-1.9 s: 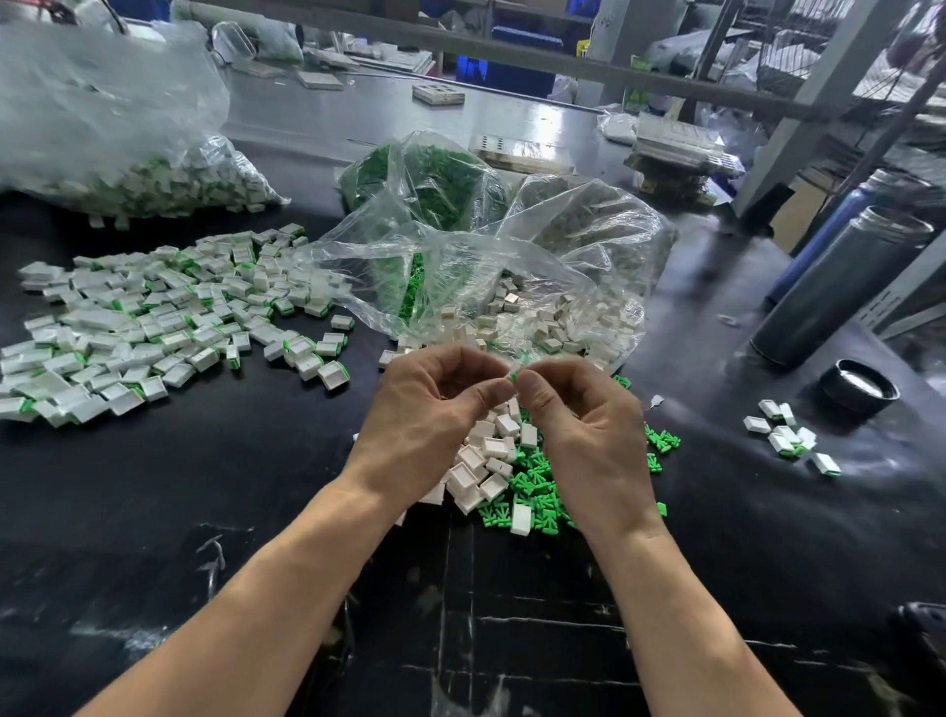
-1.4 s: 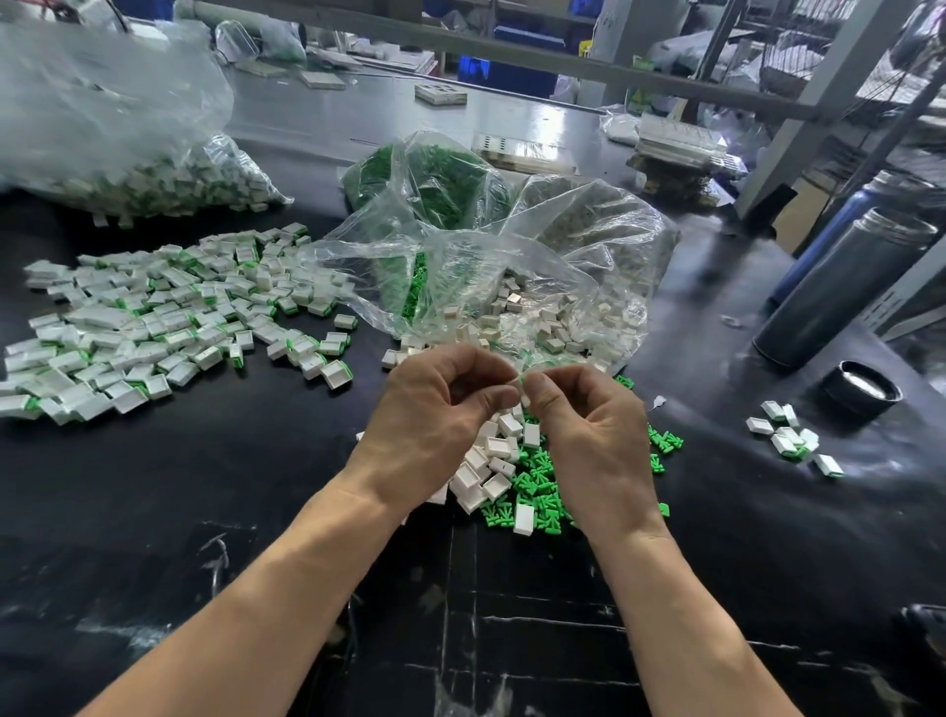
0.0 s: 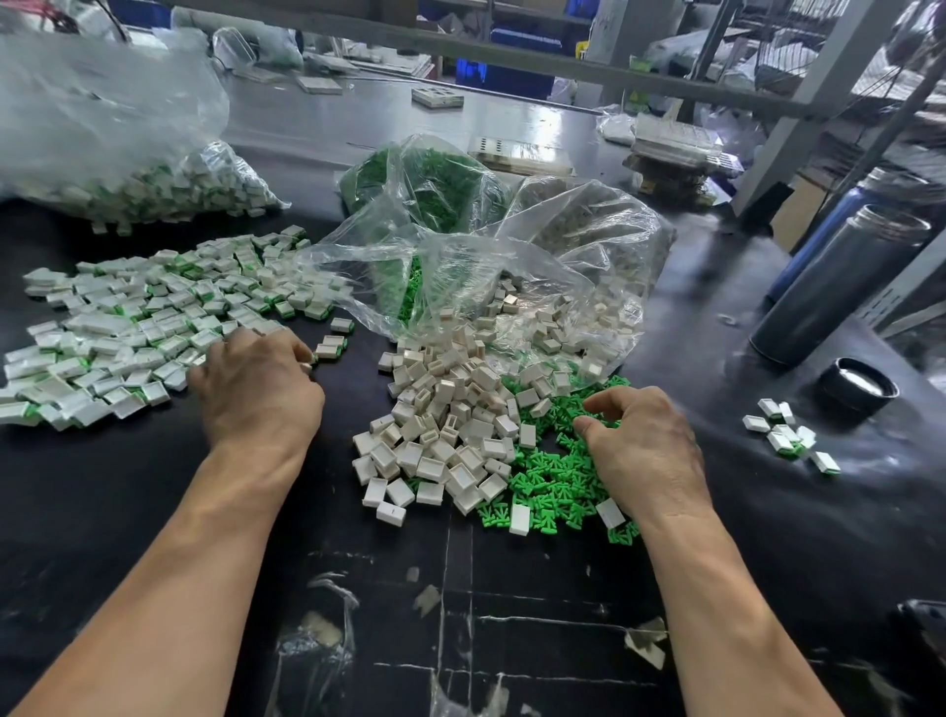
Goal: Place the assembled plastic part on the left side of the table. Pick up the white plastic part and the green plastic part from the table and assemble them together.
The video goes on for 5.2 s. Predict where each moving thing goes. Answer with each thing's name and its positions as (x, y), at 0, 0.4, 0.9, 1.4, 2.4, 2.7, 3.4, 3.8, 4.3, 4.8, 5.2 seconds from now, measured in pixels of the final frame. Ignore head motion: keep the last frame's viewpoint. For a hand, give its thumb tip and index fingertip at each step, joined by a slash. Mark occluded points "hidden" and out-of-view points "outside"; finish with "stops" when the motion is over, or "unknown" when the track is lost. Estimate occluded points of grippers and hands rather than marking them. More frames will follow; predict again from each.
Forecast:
white plastic housing 2: hidden hidden hidden hidden (490, 364) (483, 362) (499, 382) (496, 382) (496, 387) stops
green plastic clip 2: hidden hidden hidden hidden (539, 369) (526, 376) (512, 379) (506, 381) stops
left hand: (289, 374)/(301, 354) (294, 361)/(311, 336) (455, 401)/(429, 389) (445, 389)/(426, 392) (490, 372)/(484, 353) (491, 375)/(482, 356) (509, 397)/(512, 380) (495, 391)/(503, 375) (492, 401)/(492, 391) (503, 399)/(500, 388) (498, 404)/(494, 393)
right hand: (575, 410)/(584, 397) (567, 410)/(579, 394) (558, 407)/(564, 402) (574, 384)/(568, 380) (543, 375)/(547, 363) (530, 381)/(533, 368) (519, 379)/(524, 371) (512, 388)/(511, 378) (509, 391)/(508, 386) (513, 390)/(510, 390) (510, 398)/(505, 397)

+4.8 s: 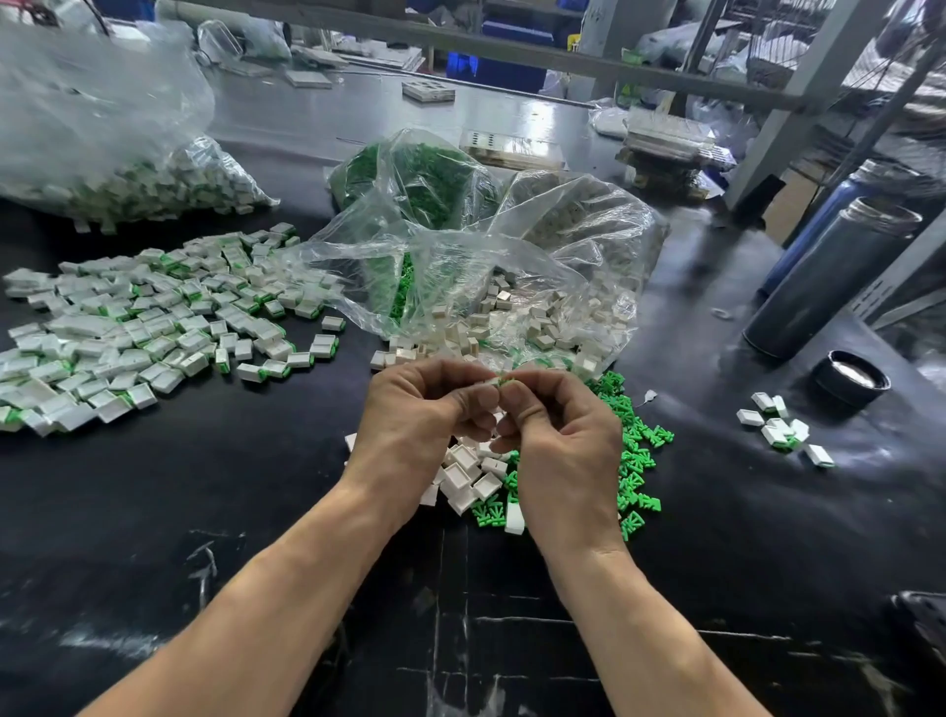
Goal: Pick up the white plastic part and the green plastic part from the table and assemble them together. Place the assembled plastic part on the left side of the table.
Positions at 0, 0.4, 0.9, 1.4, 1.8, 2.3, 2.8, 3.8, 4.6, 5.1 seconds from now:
white plastic housing 2: (491, 383) (489, 389) (494, 376) (531, 397) (529, 396) (509, 381) (504, 381) hidden hidden (296, 376)
green plastic clip 2: (500, 380) (498, 381) (505, 379) (535, 386) (527, 384) (518, 381) (509, 374) hidden hidden (310, 374)
white plastic housing 3: hidden hidden hidden hidden hidden hidden hidden hidden (409, 355) (453, 359)
left hand: (497, 398)/(494, 386) (492, 402)/(488, 392) (501, 385)/(497, 372) (540, 406)/(535, 401) (540, 403)/(537, 398) (517, 391)/(514, 385) (514, 399)/(503, 381) (368, 362)/(370, 353) (418, 361)/(404, 355) (454, 368)/(452, 352)
right hand: (507, 388)/(503, 388) (504, 396)/(499, 395) (543, 352)/(499, 388) (552, 364)/(485, 397) (556, 369)/(489, 400) (559, 349)/(504, 410) (511, 374)/(506, 387) (577, 364)/(563, 396) (547, 419)/(563, 422) (557, 411)/(573, 406)

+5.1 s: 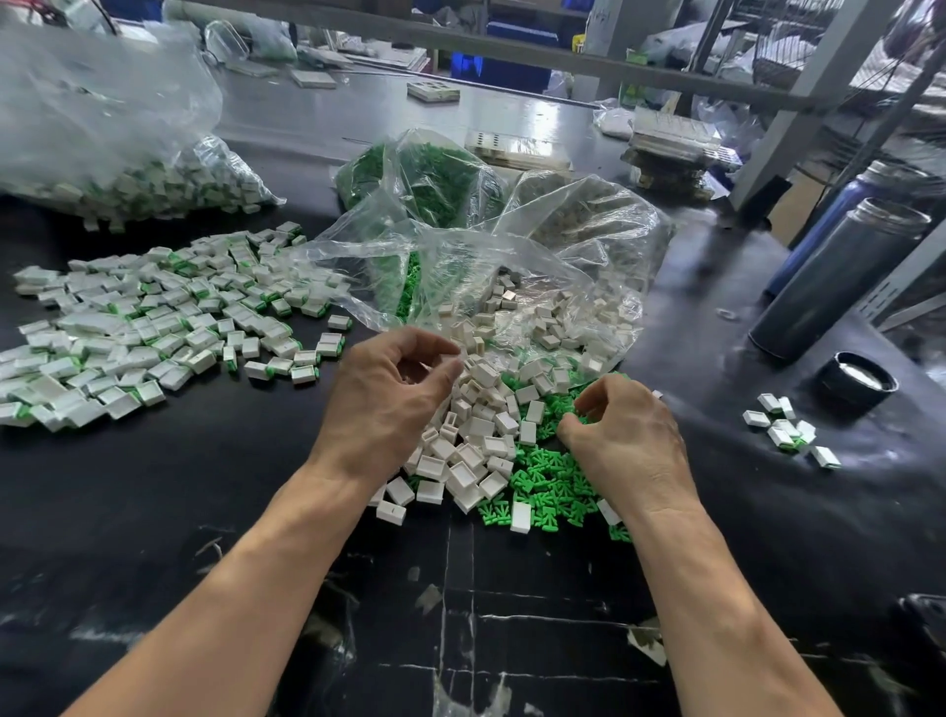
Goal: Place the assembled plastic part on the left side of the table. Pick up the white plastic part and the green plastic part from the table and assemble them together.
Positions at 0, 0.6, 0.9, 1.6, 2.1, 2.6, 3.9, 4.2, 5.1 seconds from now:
white plastic housing 3: (460, 358) (482, 376) (487, 373) (491, 386) (493, 384) (498, 383) (497, 391) (494, 377) (537, 399)
green plastic clip 3: hidden (506, 382) (504, 374) (503, 377) (505, 384) (510, 380) (506, 383) (506, 376) (543, 395)
left hand: (460, 367)/(459, 351) (496, 385)/(488, 372) (501, 385)/(492, 370) (507, 404)/(504, 398) (499, 396)/(496, 381) (503, 397)/(501, 389) (501, 404)/(506, 396) (500, 388)/(500, 377) (548, 407)/(543, 394)
right hand: (563, 411)/(578, 406) (503, 403)/(515, 390) (507, 384)/(510, 382) (510, 381)/(514, 371) (510, 388)/(511, 379) (516, 382)/(514, 384) (509, 402)/(506, 402) (520, 384)/(507, 369) (563, 364)/(496, 379)

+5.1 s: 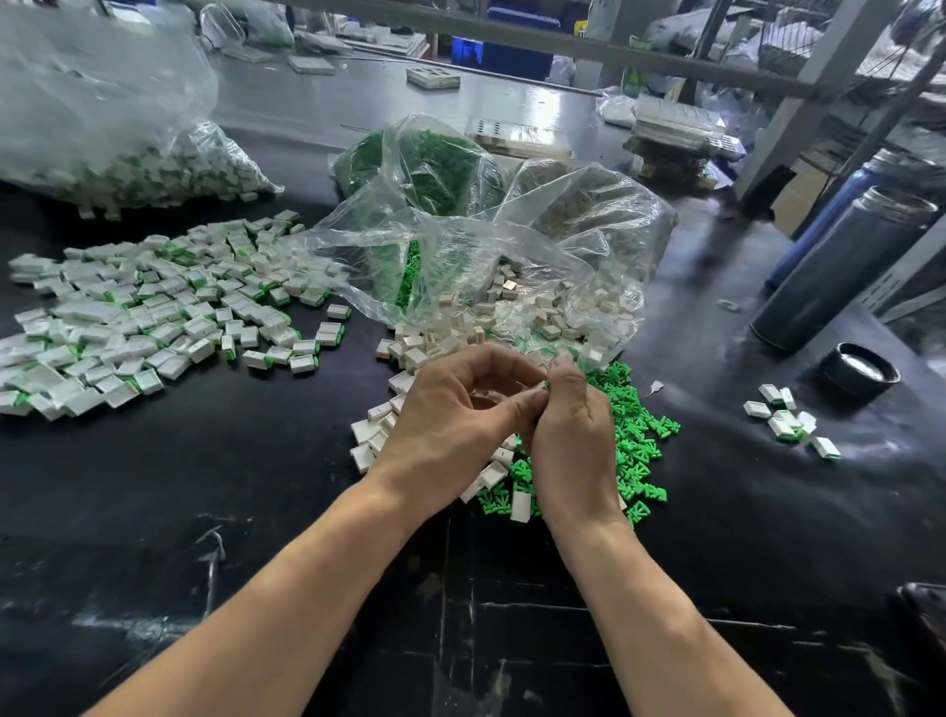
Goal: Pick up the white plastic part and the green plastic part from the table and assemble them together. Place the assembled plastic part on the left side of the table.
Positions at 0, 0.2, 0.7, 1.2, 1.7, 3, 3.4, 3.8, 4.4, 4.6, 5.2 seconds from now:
white plastic housing 3: (538, 387) (541, 385) (533, 382) (517, 371) (503, 364) hidden (323, 364) stops
green plastic clip 3: (544, 384) (541, 382) (533, 376) (526, 370) (512, 360) hidden hidden hidden (337, 364) stops
left hand: (548, 396)/(544, 383) (547, 396)/(544, 386) (540, 390)/(537, 384) (527, 382)/(521, 373) (514, 379)/(503, 358) (359, 352)/(359, 334) (465, 389)/(435, 364) (453, 376)/(444, 368) (489, 369)/(491, 347) (494, 375)/(498, 351) (483, 356)/(484, 330)
right hand: (564, 353)/(496, 368) (564, 355)/(498, 380) (564, 355)/(502, 390) (561, 334)/(503, 398) (516, 358)/(513, 372) (567, 395)/(561, 397) (555, 397)/(562, 383) (564, 386)/(564, 388) (521, 366)/(518, 333) (514, 367)/(510, 344) (510, 365)/(512, 348)

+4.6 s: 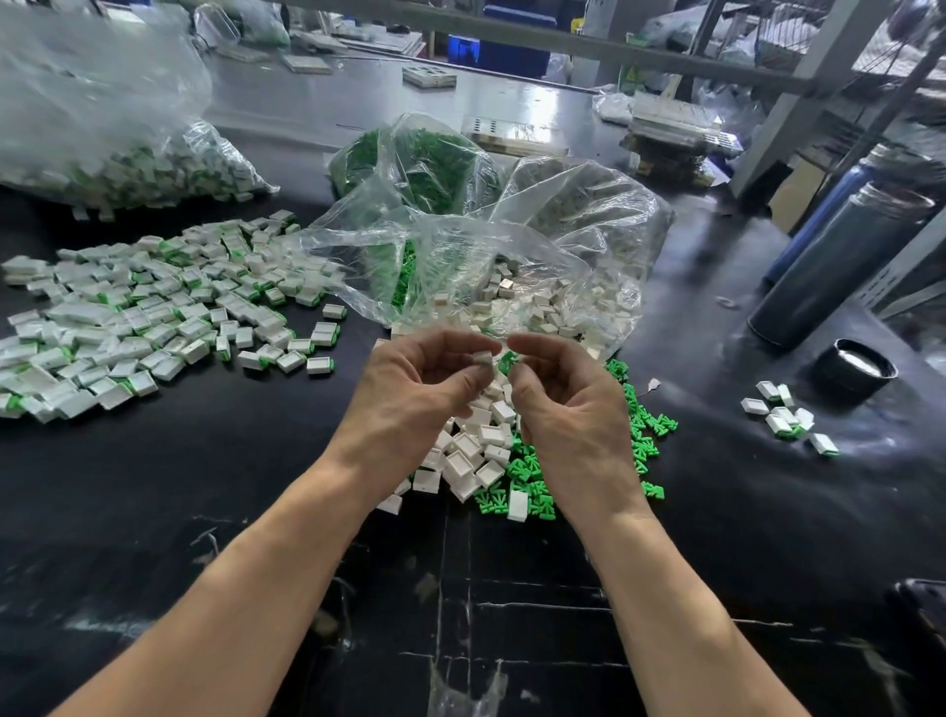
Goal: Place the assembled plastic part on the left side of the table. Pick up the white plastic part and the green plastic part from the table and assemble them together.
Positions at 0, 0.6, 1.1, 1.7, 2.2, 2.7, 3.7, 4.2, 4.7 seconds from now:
white plastic housing 4: (482, 358) (486, 348) (490, 360) (491, 365) (485, 374) (489, 382) (510, 365) (532, 387) (530, 385)
green plastic clip 4: (507, 361) (504, 358) (503, 355) (501, 363) (494, 374) (497, 371) (520, 363) (538, 386) hidden
left hand: (489, 374)/(494, 350) (479, 354)/(480, 328) (490, 361)/(486, 353) (484, 376)/(485, 365) (478, 388)/(487, 372) (476, 395)/(491, 380) (511, 371)/(507, 364) (532, 394)/(531, 388) (536, 393)/(531, 389)
right hand: (510, 365)/(506, 342) (506, 363)/(508, 347) (504, 364)/(514, 350) (509, 368)/(510, 363) (500, 382)/(498, 377) (499, 388)/(494, 384) (556, 336)/(493, 394) (546, 351)/(480, 380) (552, 356)/(485, 383)

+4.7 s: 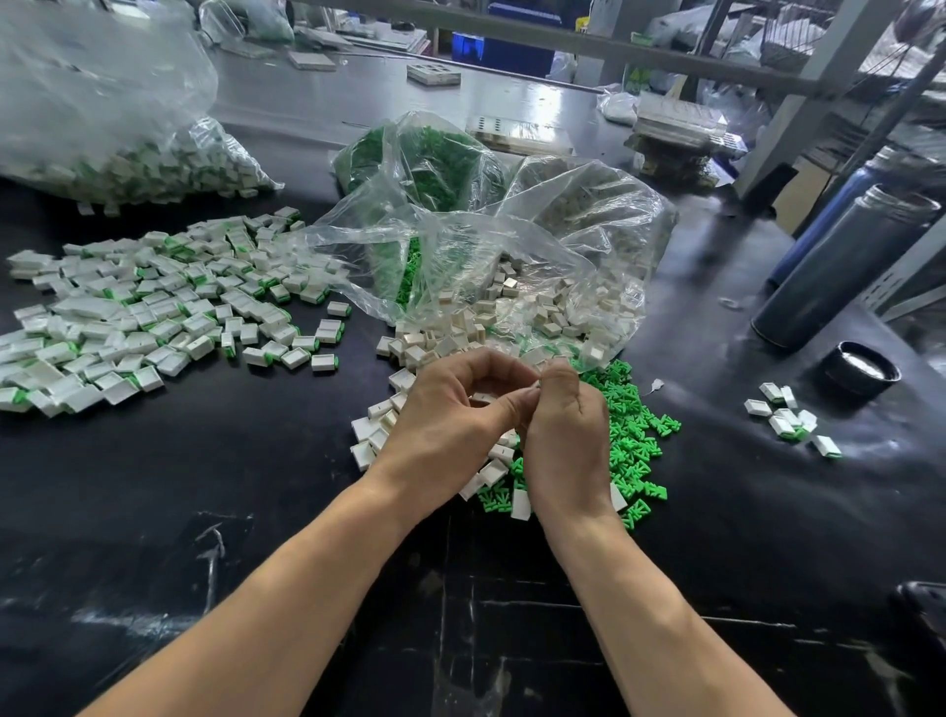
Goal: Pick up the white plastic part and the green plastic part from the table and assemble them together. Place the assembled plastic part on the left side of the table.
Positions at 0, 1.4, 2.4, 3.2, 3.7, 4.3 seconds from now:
white plastic housing 4: (535, 384) (499, 369) hidden hidden hidden (335, 360)
green plastic clip 4: hidden (511, 368) hidden hidden hidden (348, 357)
left hand: (541, 392)/(536, 388) (508, 382)/(501, 359) (357, 360)/(384, 314) (402, 348)/(395, 337) (453, 348)/(436, 340) (483, 366)/(483, 352)
right hand: (558, 356)/(490, 382) (526, 355)/(521, 371) (583, 362)/(577, 380) (564, 401)/(568, 409) (544, 408)/(552, 401) (539, 366)/(550, 355)

